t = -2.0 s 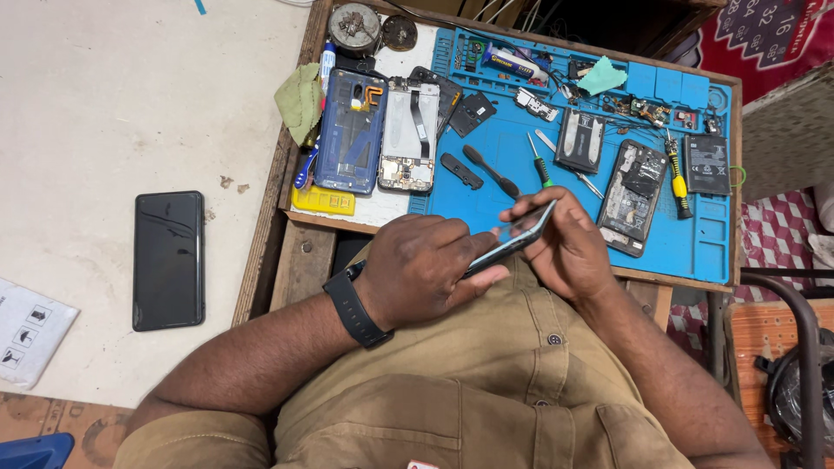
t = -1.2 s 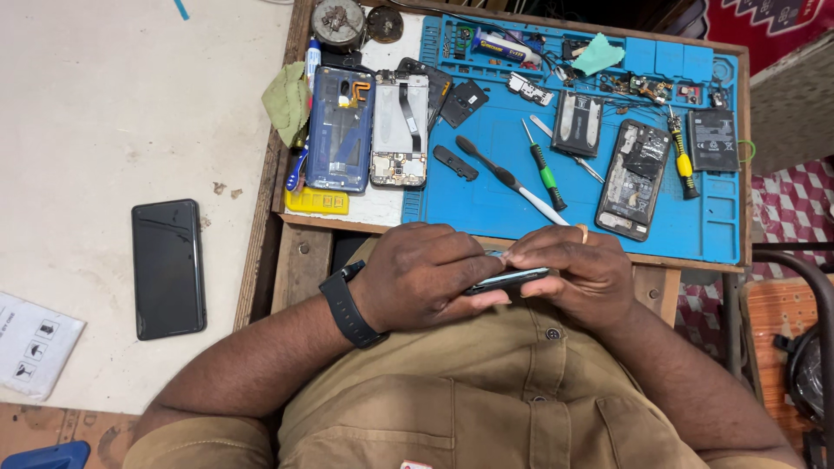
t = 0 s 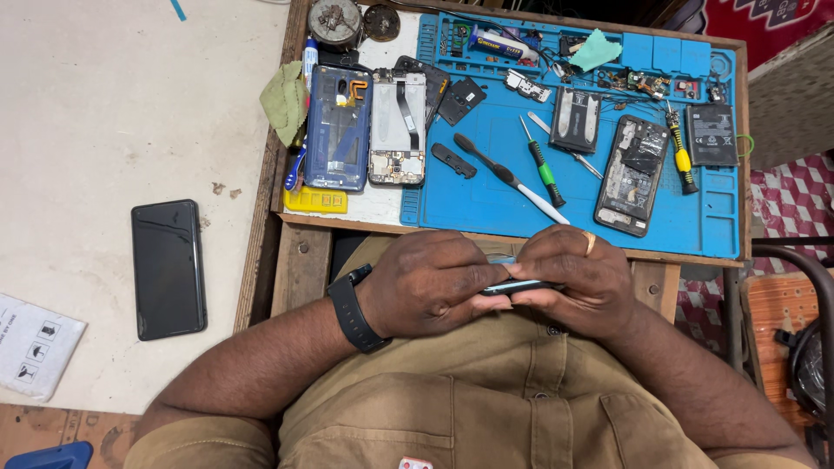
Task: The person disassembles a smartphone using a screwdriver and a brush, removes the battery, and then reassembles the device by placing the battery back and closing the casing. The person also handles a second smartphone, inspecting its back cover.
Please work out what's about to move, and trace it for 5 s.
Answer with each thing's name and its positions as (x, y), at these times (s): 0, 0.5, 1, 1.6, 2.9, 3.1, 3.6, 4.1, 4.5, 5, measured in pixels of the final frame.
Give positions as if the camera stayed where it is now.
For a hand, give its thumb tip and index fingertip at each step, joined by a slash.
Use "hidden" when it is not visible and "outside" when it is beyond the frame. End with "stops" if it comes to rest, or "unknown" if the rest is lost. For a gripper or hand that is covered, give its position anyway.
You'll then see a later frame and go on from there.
small black phone without back cover: (513, 287) (531, 245) (524, 263) (525, 248) (494, 246) (493, 250) (493, 261) (519, 248) (513, 257) (505, 256)
left hand: (503, 310)/(504, 277) (501, 273)/(502, 247) (498, 287)/(490, 263) (492, 268)/(490, 245) (479, 261)/(483, 246) (486, 269)/(488, 252) (488, 280)/(491, 257) (482, 260)/(485, 240) (490, 275)/(490, 248) (487, 278)/(494, 261)
right hand: (513, 301)/(514, 269) (564, 253)/(569, 222) (530, 273)/(531, 246) (535, 260)/(538, 239) (504, 263)/(502, 232) (502, 262)/(498, 236) (503, 273)/(499, 245) (545, 269)/(532, 240) (529, 273)/(522, 245) (518, 270)/(507, 248)

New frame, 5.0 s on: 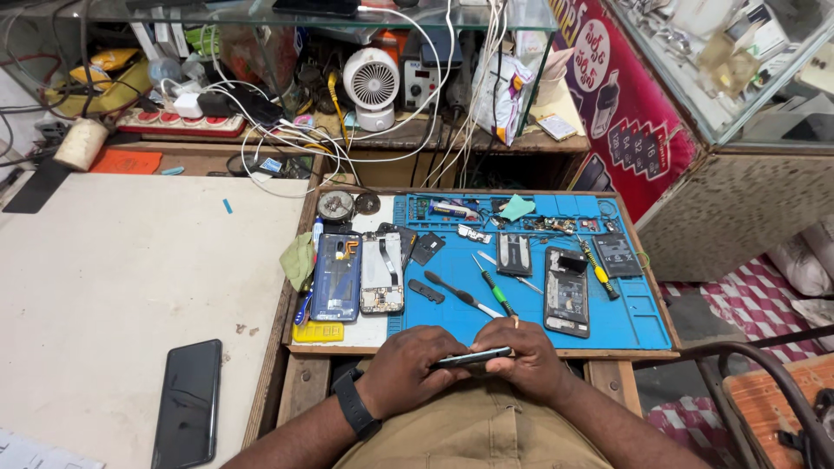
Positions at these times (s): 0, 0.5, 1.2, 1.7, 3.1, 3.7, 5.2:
small black phone without back cover: (474, 356) (477, 355) (478, 366) (476, 370) (440, 288) (442, 288) (439, 276)
large black phone with exposed battery: (567, 290) (567, 290) (567, 290) (567, 290) (571, 273) (571, 279) (426, 311)
left hand: (461, 376)/(465, 360) (464, 376)/(466, 357) (458, 386)/(463, 359) (462, 388)/(462, 362) (426, 312)/(432, 321) (427, 329)/(422, 296) (433, 352)/(426, 277)
right hand: (486, 366)/(477, 350) (489, 368)/(477, 349) (488, 383)/(476, 357) (486, 390)/(471, 358) (540, 305)/(559, 289) (558, 311)/(581, 281) (457, 393)/(454, 316)

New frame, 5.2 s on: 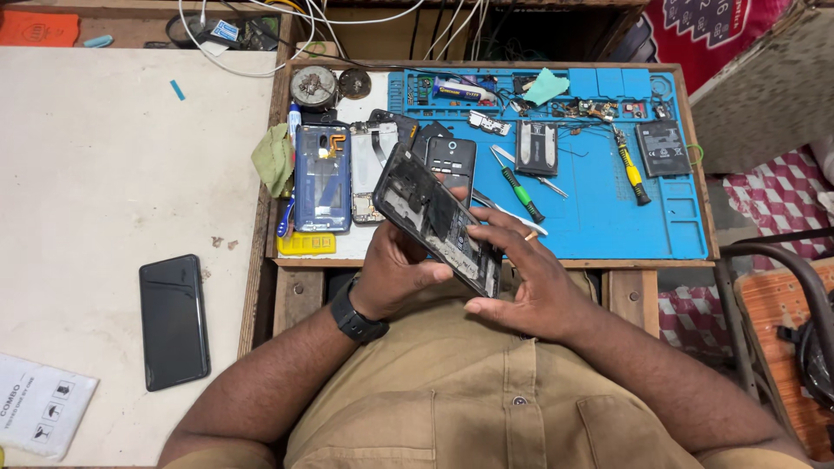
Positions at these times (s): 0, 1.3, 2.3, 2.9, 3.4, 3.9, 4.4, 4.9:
large black phone with exposed battery: (438, 221) (587, 173) (580, 166) (577, 167) (555, 173) (504, 193) (461, 226) (464, 239)
silver-backed phone screen assembly with flex cable: (371, 169) (371, 169) (379, 141) (355, 139) (389, 153) stops
left hand: (448, 273)/(439, 180) (426, 208)/(418, 174) (379, 184)/(370, 163) (337, 164)/(332, 141) (405, 208)/(391, 182) (451, 237)/(431, 176) (463, 279)/(468, 219) (451, 267)/(469, 238)
right hand: (470, 312)/(473, 229) (607, 199)/(562, 178) (599, 198)/(556, 177) (596, 196)/(555, 176) (612, 205)/(529, 180) (513, 273)/(514, 200) (476, 297)/(485, 225) (477, 245)/(469, 186)

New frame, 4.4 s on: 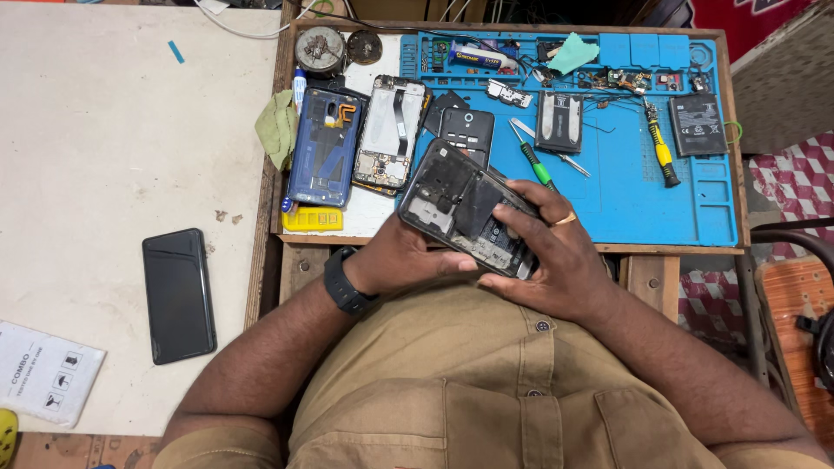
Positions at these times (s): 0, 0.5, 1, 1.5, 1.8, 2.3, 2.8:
large black phone with exposed battery: (470, 211) (474, 225) (470, 227) (475, 228) (469, 223) (448, 214) (454, 225)
left hand: (472, 266)/(478, 202) (459, 253)/(479, 221) (450, 236)/(474, 203) (455, 242)/(482, 203) (427, 212)/(498, 201) (391, 187)/(465, 188) (411, 237)/(479, 220)
right hand: (485, 284)/(496, 209) (488, 230)/(481, 167) (487, 211)/(482, 173) (503, 185)/(507, 180) (503, 176)/(503, 167) (474, 271)/(467, 226) (472, 270)/(470, 211)

